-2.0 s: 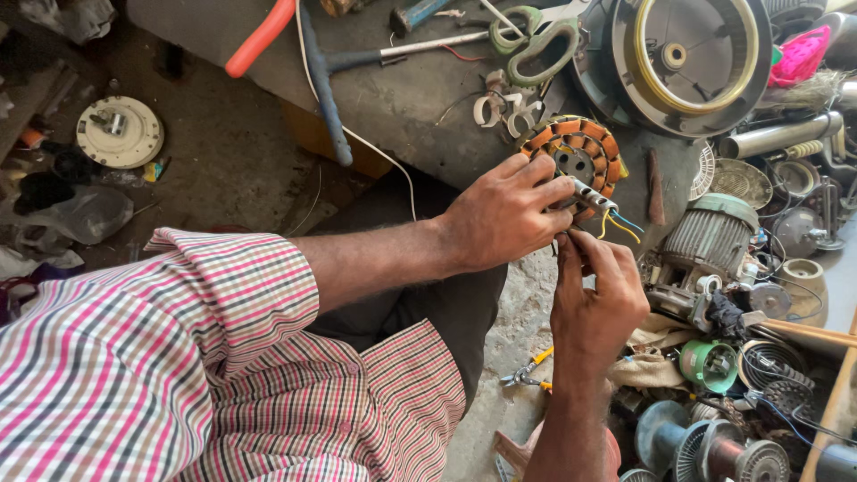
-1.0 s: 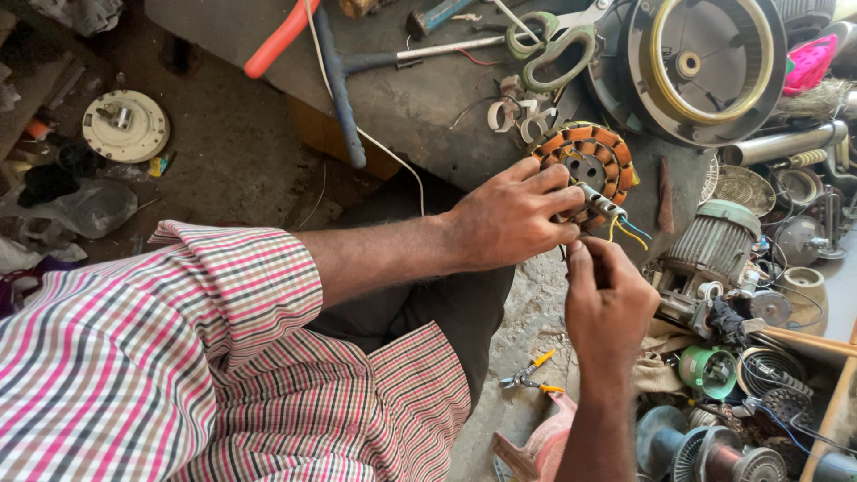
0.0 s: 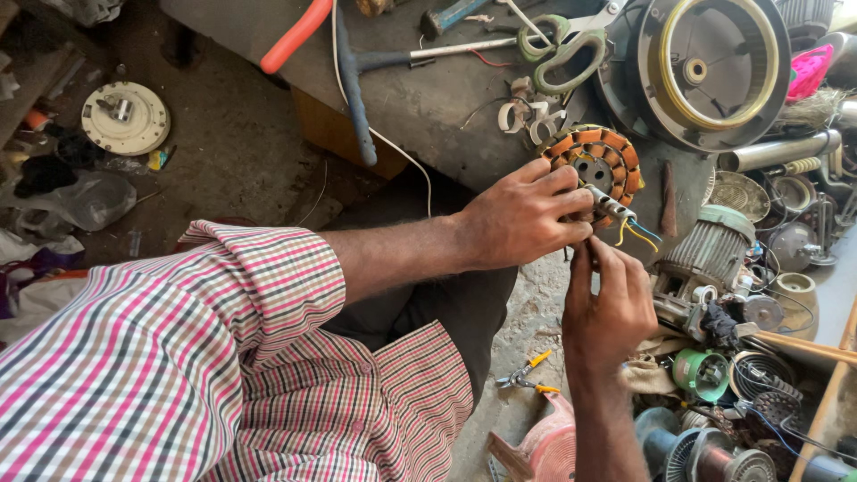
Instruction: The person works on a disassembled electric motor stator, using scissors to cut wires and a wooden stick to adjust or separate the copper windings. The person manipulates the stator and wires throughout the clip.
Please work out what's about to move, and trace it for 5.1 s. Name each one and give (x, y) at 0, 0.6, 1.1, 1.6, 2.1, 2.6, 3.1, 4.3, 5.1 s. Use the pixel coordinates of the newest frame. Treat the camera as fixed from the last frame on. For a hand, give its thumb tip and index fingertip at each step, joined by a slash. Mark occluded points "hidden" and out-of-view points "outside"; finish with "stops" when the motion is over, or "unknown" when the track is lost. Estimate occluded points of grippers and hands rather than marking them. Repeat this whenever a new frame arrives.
right hand: (581, 242)/(597, 238) (601, 248)/(583, 255) (598, 250)/(589, 247) (584, 251)/(596, 246) (583, 262)/(605, 249) (613, 245)/(576, 259) (583, 252)/(584, 249) (575, 251)/(587, 247) (572, 251)/(593, 242)

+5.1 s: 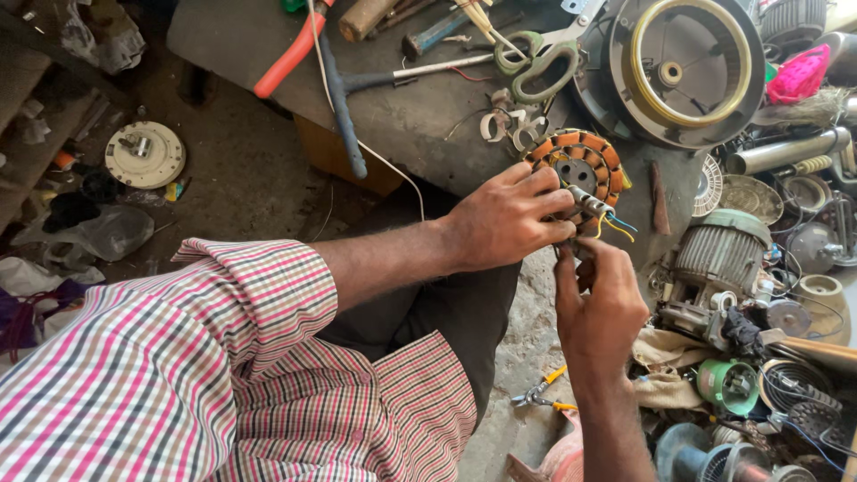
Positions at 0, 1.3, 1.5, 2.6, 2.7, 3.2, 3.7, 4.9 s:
motor stator with copper windings and lead wires: (574, 177) (575, 179) (575, 180) (567, 186) (566, 187) (561, 197) (564, 173) (566, 180)
left hand: (550, 239)/(566, 228) (551, 247)/(552, 226) (549, 248)/(549, 229) (525, 211)/(538, 194) (519, 212)/(537, 196) (533, 187)/(550, 183) (533, 235)/(557, 209) (539, 211)/(542, 198)
right hand: (567, 251)/(586, 240) (565, 242)/(575, 234) (561, 242)/(572, 233) (533, 215)/(547, 207) (539, 217)/(550, 210) (549, 229)/(565, 222) (575, 241)/(585, 219) (562, 218)/(569, 208)

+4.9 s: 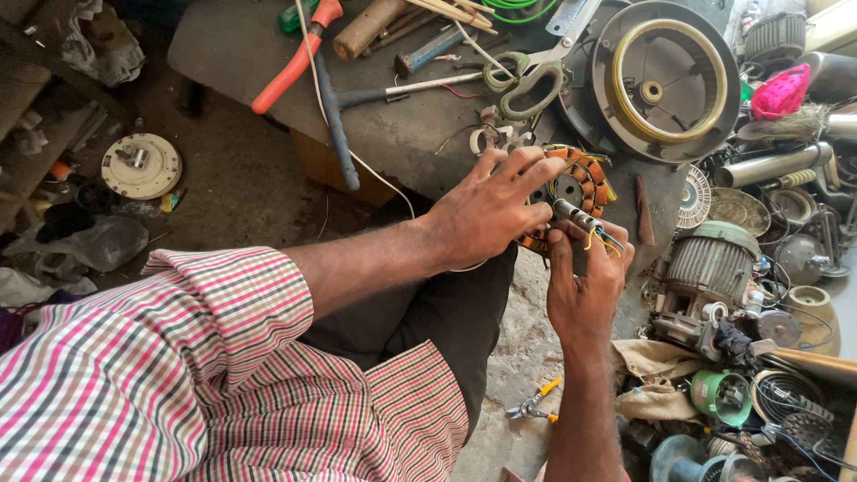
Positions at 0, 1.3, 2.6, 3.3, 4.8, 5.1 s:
left hand: (533, 227)/(536, 213) (535, 231)/(530, 218) (535, 230)/(539, 216) (539, 234)/(538, 214) (525, 218)/(544, 183) (518, 209)/(534, 193)
right hand: (555, 234)/(562, 223) (557, 236)/(563, 224) (544, 237)/(559, 227) (543, 241)/(560, 230) (559, 245)/(583, 234) (525, 225)/(545, 213)

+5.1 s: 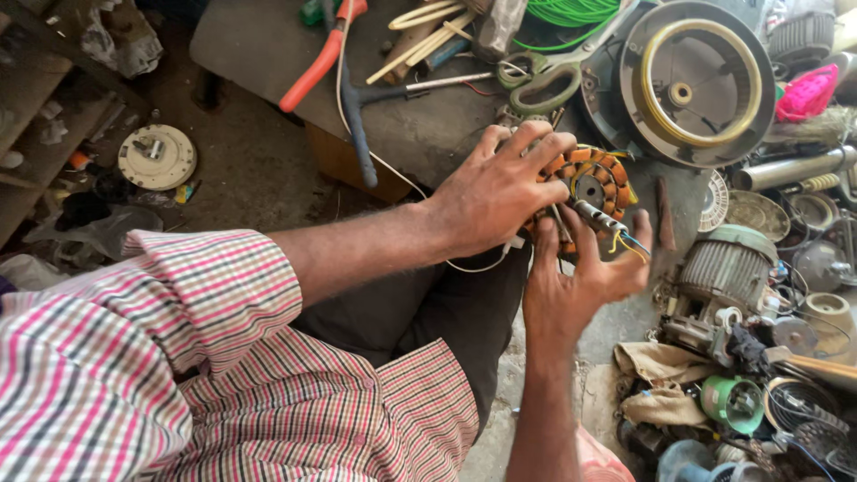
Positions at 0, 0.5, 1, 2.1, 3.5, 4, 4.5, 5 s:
left hand: (536, 210)/(552, 193) (540, 205)/(548, 188) (549, 243)/(569, 208) (552, 226)/(546, 211) (556, 239)/(555, 220) (555, 238)/(551, 222) (539, 218)/(550, 176) (549, 212)/(556, 168)
right hand: (542, 225)/(564, 213) (548, 230)/(558, 227) (543, 246)/(573, 228) (562, 247)/(577, 238) (564, 251)/(579, 239) (567, 241)/(591, 234) (592, 248)/(607, 242) (598, 246)/(643, 227)

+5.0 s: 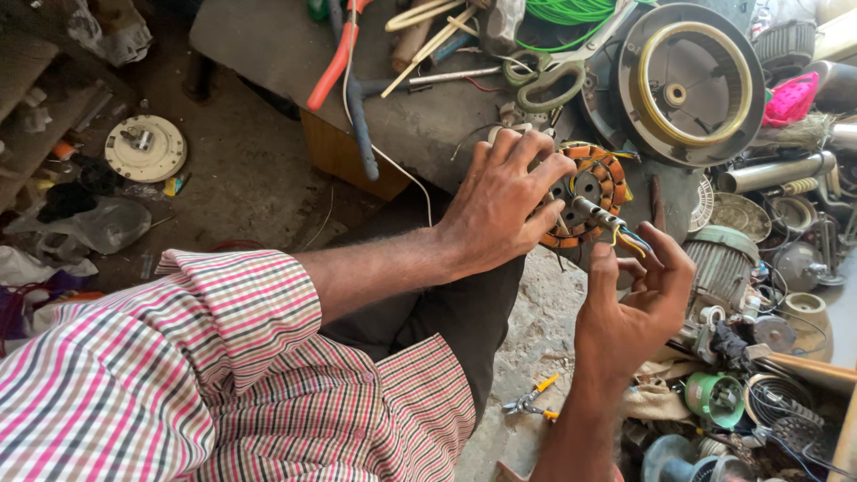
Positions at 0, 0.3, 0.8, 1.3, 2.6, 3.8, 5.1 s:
left hand: (558, 210)/(567, 167) (562, 204)/(563, 158) (558, 204)/(557, 167) (552, 205)/(555, 168) (562, 211)/(555, 175) (561, 211)/(550, 192) (560, 212)/(549, 188)
right hand: (606, 245)/(651, 228) (632, 242)/(644, 222) (645, 234)/(647, 235) (628, 243)/(655, 223) (665, 238)/(677, 239) (679, 236)/(680, 249) (568, 246)/(581, 230)

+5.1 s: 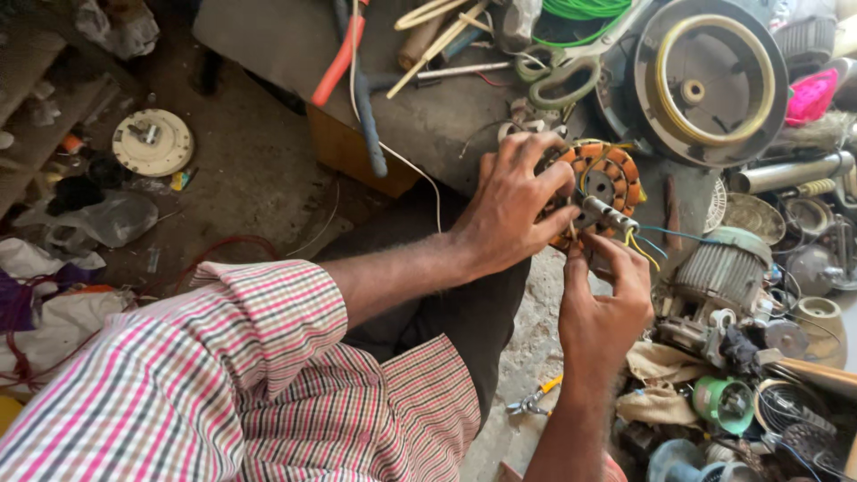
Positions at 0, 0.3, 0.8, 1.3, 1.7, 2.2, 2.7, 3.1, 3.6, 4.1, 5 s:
left hand: (569, 214)/(559, 189) (569, 215)/(557, 188) (573, 213)/(562, 176) (545, 417)/(560, 368) (596, 431)/(580, 329) (606, 434)/(604, 350) (609, 418)/(608, 339) (607, 416)/(616, 343) (637, 451)/(639, 361) (597, 346)/(590, 299) (464, 255)/(471, 234)
right hand: (577, 248)/(590, 232) (574, 242)/(588, 229) (584, 281)/(597, 268) (576, 389)/(568, 350) (578, 382)/(565, 341) (583, 379)/(572, 338) (581, 375)/(572, 338) (578, 377)/(573, 339) (548, 394)/(553, 358) (540, 403)/(558, 365) (522, 333)/(531, 311)

